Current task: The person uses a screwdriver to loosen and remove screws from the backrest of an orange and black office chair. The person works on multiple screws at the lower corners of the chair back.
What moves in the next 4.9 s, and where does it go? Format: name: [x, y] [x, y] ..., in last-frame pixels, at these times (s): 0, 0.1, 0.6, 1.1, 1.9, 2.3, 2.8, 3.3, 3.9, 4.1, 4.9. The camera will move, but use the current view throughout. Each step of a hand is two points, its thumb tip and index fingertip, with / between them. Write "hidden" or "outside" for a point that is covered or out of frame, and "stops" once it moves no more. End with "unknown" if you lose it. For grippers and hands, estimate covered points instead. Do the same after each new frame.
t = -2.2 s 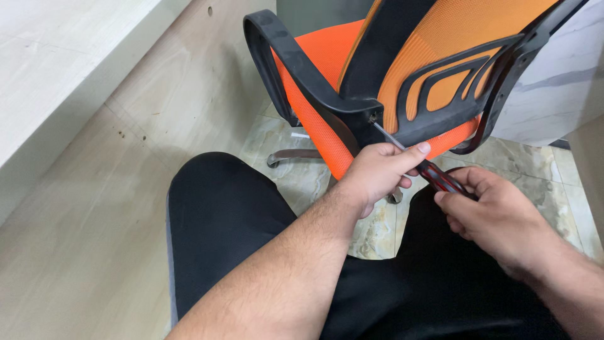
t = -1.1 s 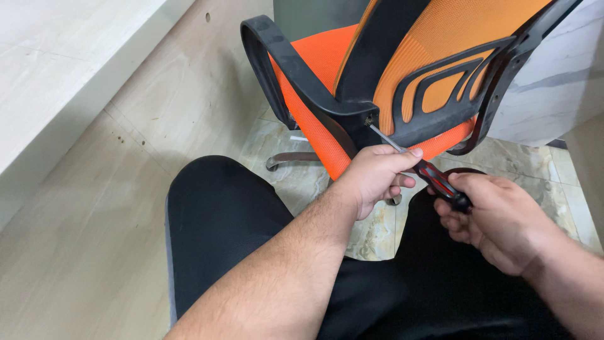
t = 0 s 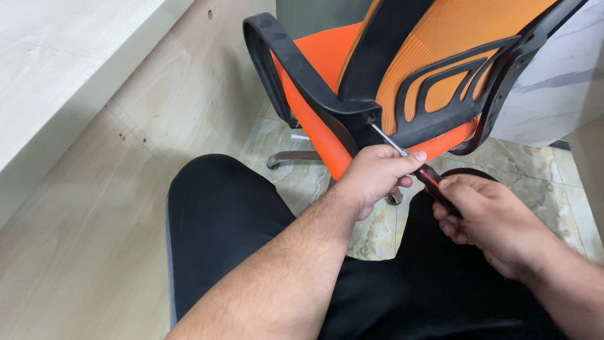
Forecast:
right hand: [438, 177]/[430, 195] [433, 202]/[440, 190] [439, 192]/[435, 193] [433, 197]/[437, 187] [448, 173]/[428, 185] [445, 187]/[439, 192] [451, 179]/[443, 191] [453, 175]/[439, 187] [451, 177]/[428, 190] [438, 203]/[448, 184] [450, 175]/[423, 192]

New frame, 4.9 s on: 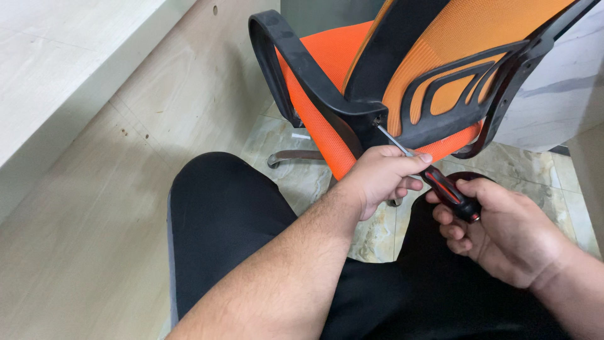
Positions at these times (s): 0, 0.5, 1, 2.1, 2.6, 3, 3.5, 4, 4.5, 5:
left hand: [430, 156]/[424, 169] [431, 154]/[425, 166] [431, 155]/[426, 165] [433, 159]/[424, 172] [430, 155]/[419, 170] [431, 159]/[423, 170] [435, 158]/[426, 170] [431, 158]/[423, 168] [371, 148]/[341, 147] [374, 148]/[360, 159]
right hand: [455, 177]/[427, 194] [451, 178]/[428, 192] [452, 179]/[439, 189] [447, 182]/[436, 194] [443, 194]/[443, 190] [455, 186]/[437, 196] [455, 189]/[435, 200] [455, 187]/[436, 196] [444, 203]/[434, 193] [440, 201]/[439, 183]

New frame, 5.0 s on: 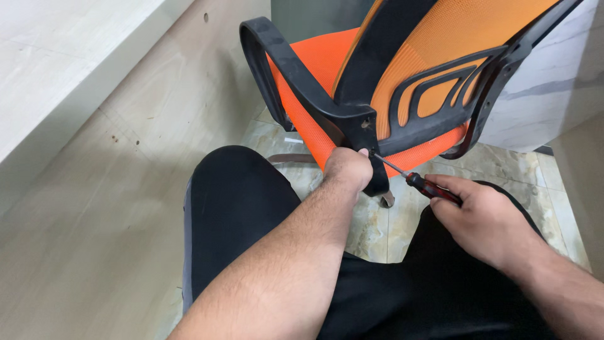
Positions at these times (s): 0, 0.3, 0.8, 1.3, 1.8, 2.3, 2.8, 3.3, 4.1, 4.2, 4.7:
left hand: [366, 149]/[353, 160] [376, 157]/[371, 175] [405, 164]/[408, 176] [418, 163]/[413, 173] [421, 166]/[416, 174] [421, 165]/[419, 171] [420, 162]/[418, 167] [420, 163]/[422, 166] [420, 161]/[417, 171] [421, 164]/[420, 171] [418, 161]/[420, 165]
right hand: [431, 199]/[429, 181] [425, 206]/[425, 178] [434, 212]/[439, 185] [439, 212]/[447, 194] [447, 213]/[455, 207] [440, 199]/[449, 212] [442, 187]/[440, 202] [437, 181]/[427, 202] [443, 200]/[458, 212] [448, 180]/[435, 198] [444, 180]/[437, 193]

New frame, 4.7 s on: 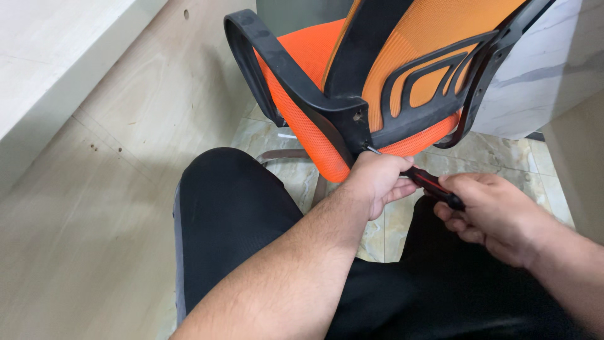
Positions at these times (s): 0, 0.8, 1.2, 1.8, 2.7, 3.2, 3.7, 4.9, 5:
left hand: [410, 156]/[412, 159] [413, 158]/[414, 160] [412, 157]/[410, 162] [409, 160]/[407, 163] [409, 157]/[406, 165] [407, 158]/[408, 164] [407, 160]/[408, 163] [409, 162]/[404, 173] [409, 161]/[405, 171]
right hand: [437, 174]/[430, 186] [431, 180]/[427, 195] [433, 199]/[446, 185] [435, 179]/[426, 187] [433, 174]/[422, 192] [426, 175]/[418, 182] [431, 176]/[416, 188] [422, 205]/[428, 184] [424, 199]/[433, 193]

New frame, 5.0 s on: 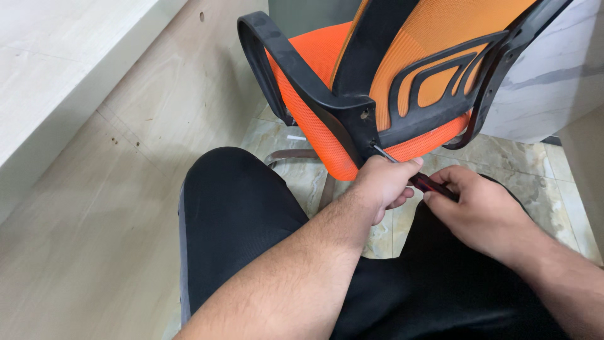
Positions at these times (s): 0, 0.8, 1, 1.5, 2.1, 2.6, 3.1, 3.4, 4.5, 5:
right hand: [432, 199]/[441, 194] [433, 198]/[448, 181] [436, 194]/[446, 186] [441, 191]/[446, 191] [435, 184]/[429, 189] [442, 185]/[441, 176] [437, 173]/[428, 185] [438, 202]/[450, 182] [436, 183]/[429, 192] [433, 184]/[427, 201]

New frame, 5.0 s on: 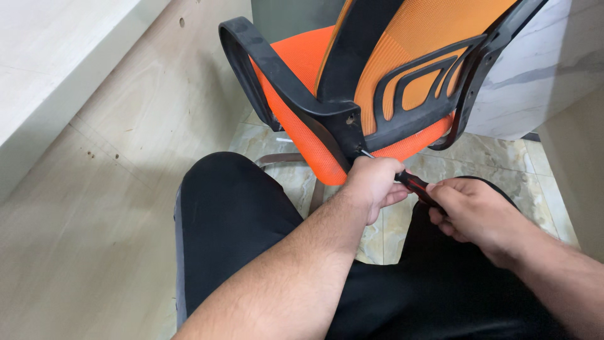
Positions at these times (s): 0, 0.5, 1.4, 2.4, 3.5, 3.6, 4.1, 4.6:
right hand: [424, 183]/[420, 200] [424, 187]/[429, 207] [425, 187]/[431, 202] [426, 182]/[422, 201] [433, 205]/[439, 207] [432, 214]/[442, 193] [431, 215]/[441, 189] [427, 210]/[438, 188]

